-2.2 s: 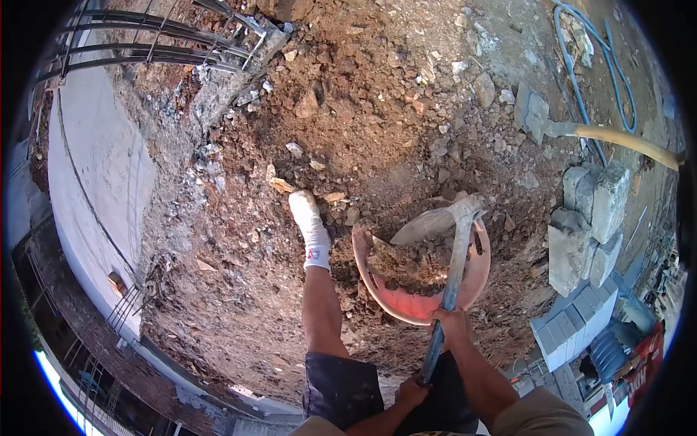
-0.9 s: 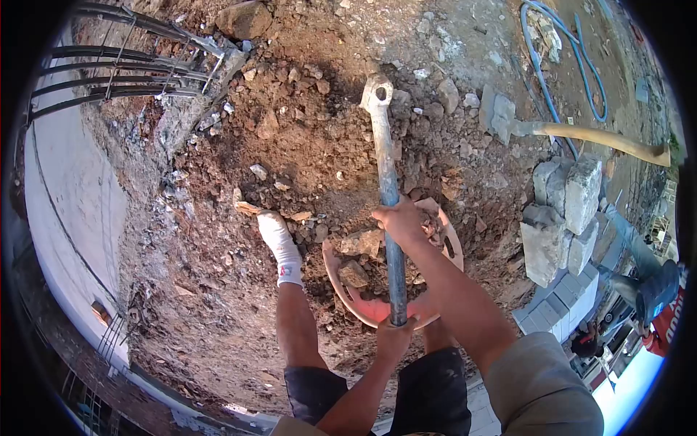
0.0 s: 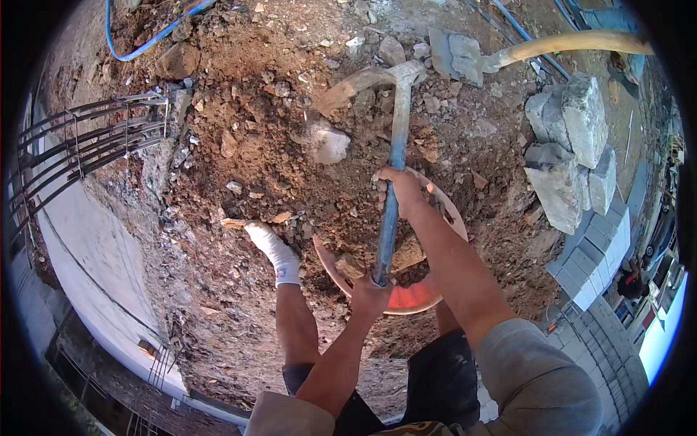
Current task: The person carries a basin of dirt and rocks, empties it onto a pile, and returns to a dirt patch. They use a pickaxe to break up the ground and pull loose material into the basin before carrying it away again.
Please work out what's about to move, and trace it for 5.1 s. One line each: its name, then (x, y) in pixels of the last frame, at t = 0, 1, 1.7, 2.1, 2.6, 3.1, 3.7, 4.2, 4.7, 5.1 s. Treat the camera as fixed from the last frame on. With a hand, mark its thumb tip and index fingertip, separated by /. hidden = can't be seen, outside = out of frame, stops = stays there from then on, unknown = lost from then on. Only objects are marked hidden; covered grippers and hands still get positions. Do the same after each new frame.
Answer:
pickaxe-like hoe with blue metal handle: (396, 163) (285, 114) (374, 215) (427, 257) (437, 266) (233, 212) (346, 228) (448, 292) (248, 230) (324, 233)
left hand: (391, 281)/(380, 281) (305, 216)/(292, 218) (401, 323)/(395, 331) (458, 346)/(451, 356) (460, 351)/(448, 348) (301, 265)/(303, 271) (396, 315)/(388, 314) (458, 370)/(450, 368) (318, 299)/(313, 300) (414, 298)/(416, 301)
right hand: (380, 172)/(380, 175) (263, 94)/(268, 100) (362, 230)/(363, 232) (419, 278)/(422, 280) (425, 309)/(431, 301) (219, 199)/(224, 191) (336, 246)/(341, 247) (433, 324)/(437, 323) (246, 242)/(250, 243) (321, 252)/(325, 251)

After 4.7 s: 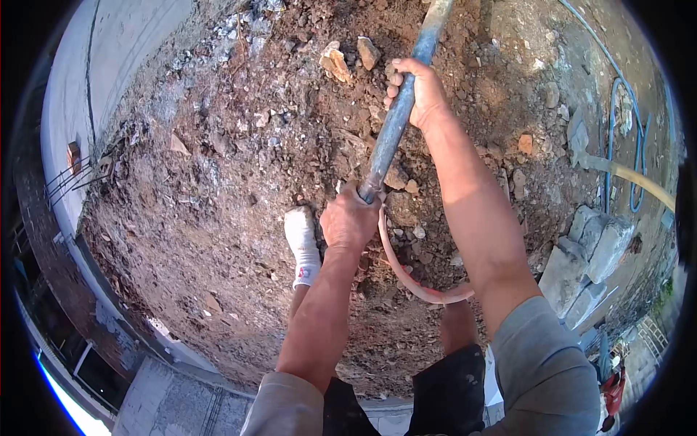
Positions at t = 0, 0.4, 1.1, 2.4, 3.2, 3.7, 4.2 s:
pickaxe-like hoe with blue metal handle: (417, 68) (452, 151) (481, 308) (518, 188) (504, 144) (487, 262) (480, 319)
left hand: (388, 207)/(370, 207) (464, 279)/(455, 285) (425, 396)/(412, 390) (470, 302)/(457, 294) (440, 251)/(420, 241) (420, 357)/(405, 351) (416, 399)/(402, 391)
right hand: (397, 74)/(397, 80) (431, 163)/(431, 166) (450, 332)/(453, 330) (487, 191)/(491, 192) (477, 141)/(473, 142) (455, 264)/(453, 266) (450, 349)/(452, 346)

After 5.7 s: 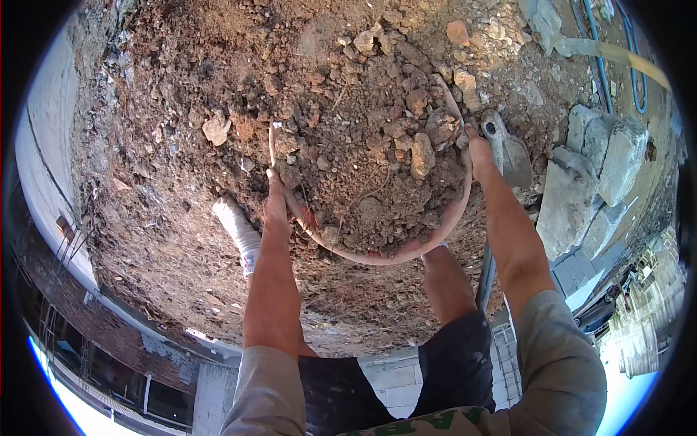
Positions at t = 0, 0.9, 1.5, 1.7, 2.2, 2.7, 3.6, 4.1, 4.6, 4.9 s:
orange plastic scoop basin: (370, 169) (365, 182) outside hidden outside (119, 411) (118, 379) (125, 372) (136, 368) (140, 366)
left hand: (265, 174)/(290, 185) (278, 185)/(304, 185) (162, 423)/(187, 430) outside outside (144, 420)/(144, 417) (134, 384)/(135, 379) (138, 369)/(139, 369) (153, 372)/(151, 371) (153, 364)/(153, 362)
right hand: (468, 123)/(466, 138) (455, 147)/(452, 171) unknown

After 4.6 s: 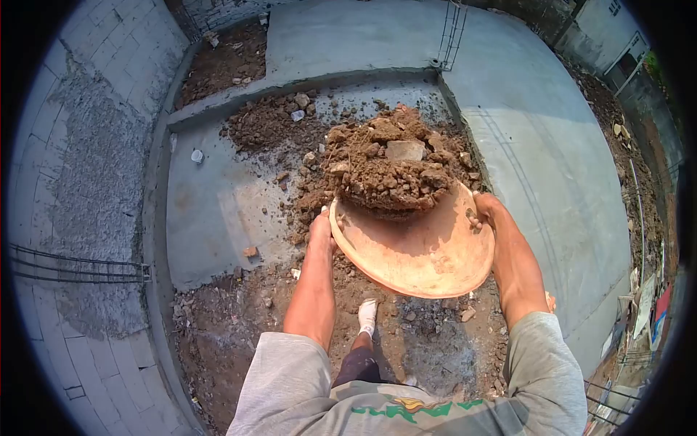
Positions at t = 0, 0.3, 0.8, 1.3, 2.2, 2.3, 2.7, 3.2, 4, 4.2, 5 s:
orange plastic scoop basin: (412, 234) (424, 338) (422, 329) (423, 368) outside outside outside outside outside outside outside
left hand: (323, 207)/(336, 213) (362, 298)/(366, 302) (372, 298)/(367, 287) (413, 332)/(417, 319) outside outside outside outside outside outside outside
right hand: (476, 195)/(470, 213) (479, 308)/(477, 321) (489, 326)/(477, 335) (473, 403)/(459, 406) outside outside outside outside outside outside outside

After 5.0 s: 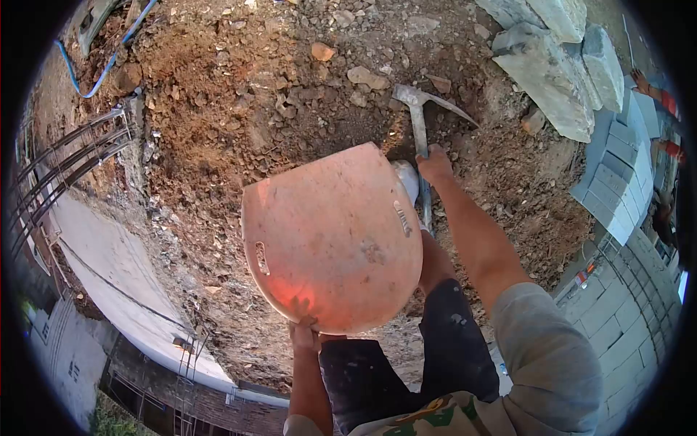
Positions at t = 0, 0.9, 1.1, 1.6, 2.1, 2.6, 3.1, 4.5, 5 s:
pickaxe-like hoe with blue metal handle: (423, 158) (503, 135) (510, 76) (426, 26) (410, 96) (438, 45) (390, 202) (397, 142) (367, 155)
orange plastic scoop basin: (332, 240) (342, 200) (336, 189) stops
left hand: (313, 317)/(298, 296) (317, 241)/(291, 244) (406, 166)/(379, 158) (389, 122)/(375, 131) (347, 216)/(328, 220) (358, 142)/(340, 143) (343, 308)/(327, 310) (342, 254)/(327, 256) (326, 261)/(312, 263)
right hand: (418, 156)/(433, 150) (492, 118)/(495, 121) (499, 37)/(501, 45) outside (385, 59)/(390, 62) (429, 15)/(429, 18) (361, 172)/(367, 172) (360, 113)/(363, 115) (352, 131)/(349, 135)

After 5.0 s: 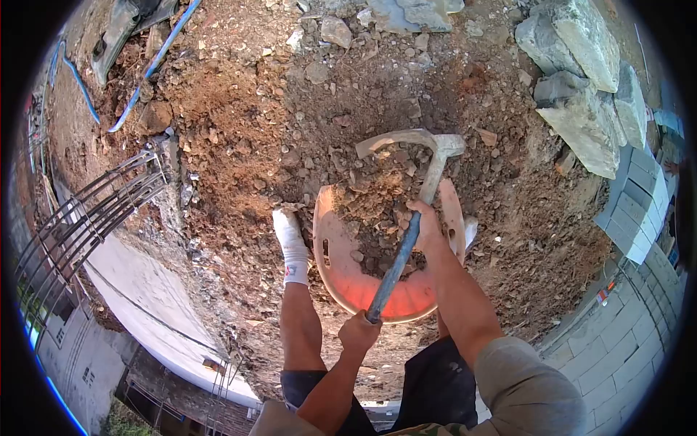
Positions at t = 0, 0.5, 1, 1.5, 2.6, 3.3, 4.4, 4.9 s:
pickaxe-like hoe with blue metal handle: (417, 218) (431, 176) (236, 59) (285, 107) (216, 82) (344, 157) (341, 35) (417, 170)
left hand: (385, 322)/(371, 322) (399, 298)/(387, 297) (274, 149)/(274, 161) (354, 213)/(356, 232) (238, 169)/(236, 179) (362, 277)/(354, 281) (382, 137)/(375, 150) (427, 295)/(419, 302)
right hand: (410, 206)/(407, 209) (388, 185)/(399, 178) (227, 36)/(238, 35) (264, 93)/(272, 96) (207, 61)/(211, 60) (328, 138)/(332, 141) (324, 4)/(334, 7) (400, 166)/(405, 165)

